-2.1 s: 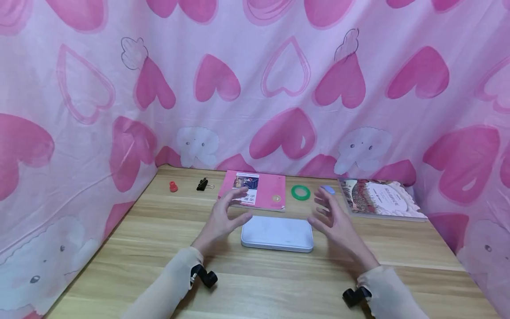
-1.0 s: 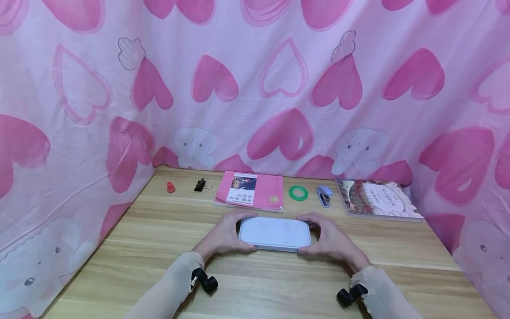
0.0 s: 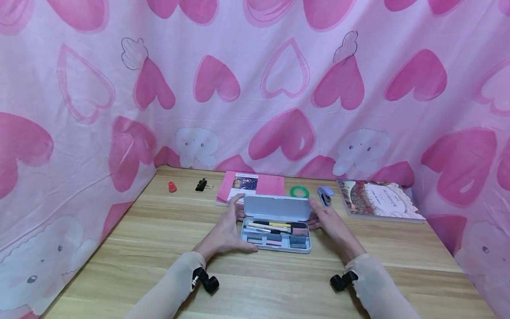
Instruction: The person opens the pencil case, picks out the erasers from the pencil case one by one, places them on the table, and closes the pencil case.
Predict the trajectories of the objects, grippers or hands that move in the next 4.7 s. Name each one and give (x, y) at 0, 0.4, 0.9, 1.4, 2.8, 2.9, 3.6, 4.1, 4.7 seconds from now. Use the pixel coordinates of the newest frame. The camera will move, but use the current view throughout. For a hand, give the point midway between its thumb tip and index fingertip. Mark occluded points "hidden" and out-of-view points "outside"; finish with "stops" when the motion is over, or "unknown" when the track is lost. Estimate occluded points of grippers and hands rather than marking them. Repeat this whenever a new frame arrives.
black eraser: (299, 225) (299, 225) (299, 225) (298, 226) (354, 225) (356, 230) stops
left hand: (251, 221) (257, 233) stops
right hand: (309, 211) (314, 206) (305, 225) (301, 229) (358, 226) (361, 231) (359, 235) (315, 223) (299, 233)

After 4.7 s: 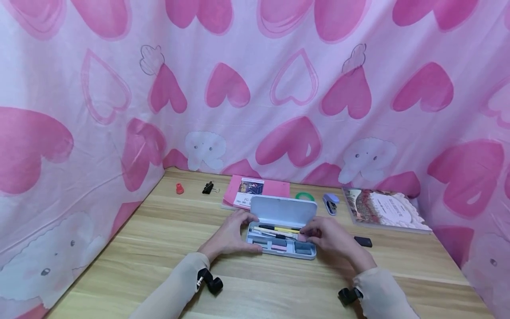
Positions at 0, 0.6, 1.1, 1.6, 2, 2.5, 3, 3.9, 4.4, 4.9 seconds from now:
dusty pink eraser: (304, 237) (306, 236) (337, 231) (368, 250) (368, 255) stops
blue-gray eraser: (303, 245) (303, 245) (303, 245) (303, 245) (303, 245) (303, 245) (303, 245) (302, 243) (330, 220) (337, 232)
right hand: (305, 238) (306, 237) (340, 233) (369, 252) (368, 261) (358, 243) (319, 223) (303, 242) (333, 222) (338, 234)

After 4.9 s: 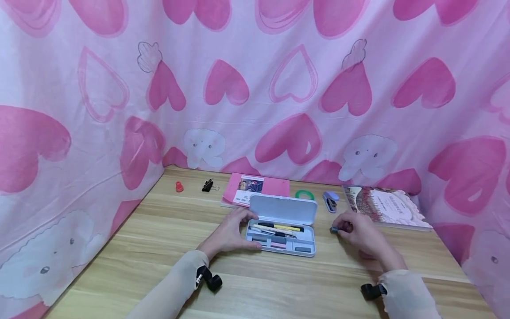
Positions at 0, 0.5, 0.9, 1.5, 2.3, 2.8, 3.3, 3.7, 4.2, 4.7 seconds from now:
blue-gray rounded eraser: (303, 249) (303, 249) (303, 249) (302, 248) (307, 240) (337, 235) (342, 249) stops
right hand: (338, 232) (336, 238) (328, 226) (301, 249) (309, 239) (339, 237) (344, 254) (338, 247) (297, 227) (278, 240)

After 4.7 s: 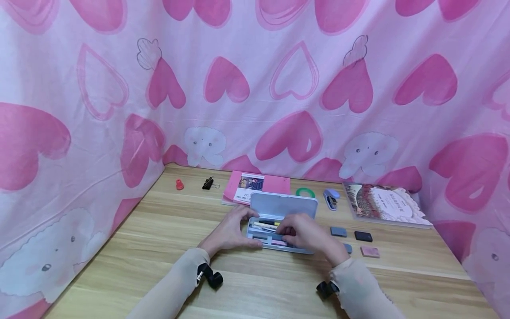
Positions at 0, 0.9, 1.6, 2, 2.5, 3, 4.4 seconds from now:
slate blue eraser: (279, 237) (315, 222) (374, 261) (373, 270) stops
right hand: (279, 238) (319, 227) (378, 266) (378, 277) (356, 251) (314, 235) (281, 241)

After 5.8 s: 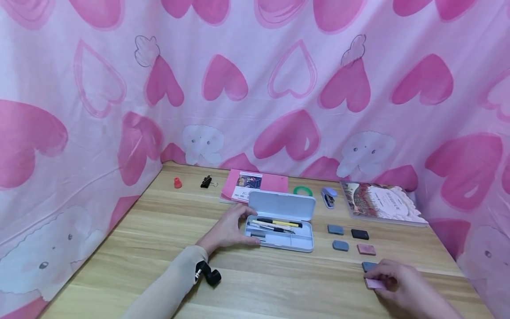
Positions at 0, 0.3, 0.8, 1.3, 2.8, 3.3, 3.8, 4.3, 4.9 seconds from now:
gray eraser: (258, 234) (258, 234) (258, 234) (258, 234) (339, 251) (341, 256) (343, 262) stops
right hand: (371, 287) (365, 277) (312, 223) (262, 225) (339, 253) (343, 261) (332, 254) (286, 229) (259, 241)

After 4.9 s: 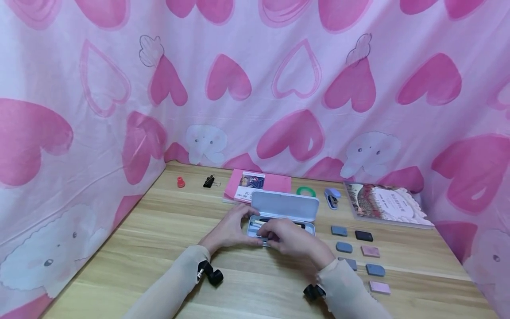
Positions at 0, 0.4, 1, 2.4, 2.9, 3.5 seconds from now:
light blue-gray eraser: (263, 239) (263, 238) (271, 229) (349, 283) (351, 284) hidden
left hand: (262, 230) (262, 231) (262, 230) (262, 231) (257, 224) (254, 210)
right hand: (261, 242) (256, 243) (269, 232) (347, 288) (341, 219) (312, 207)

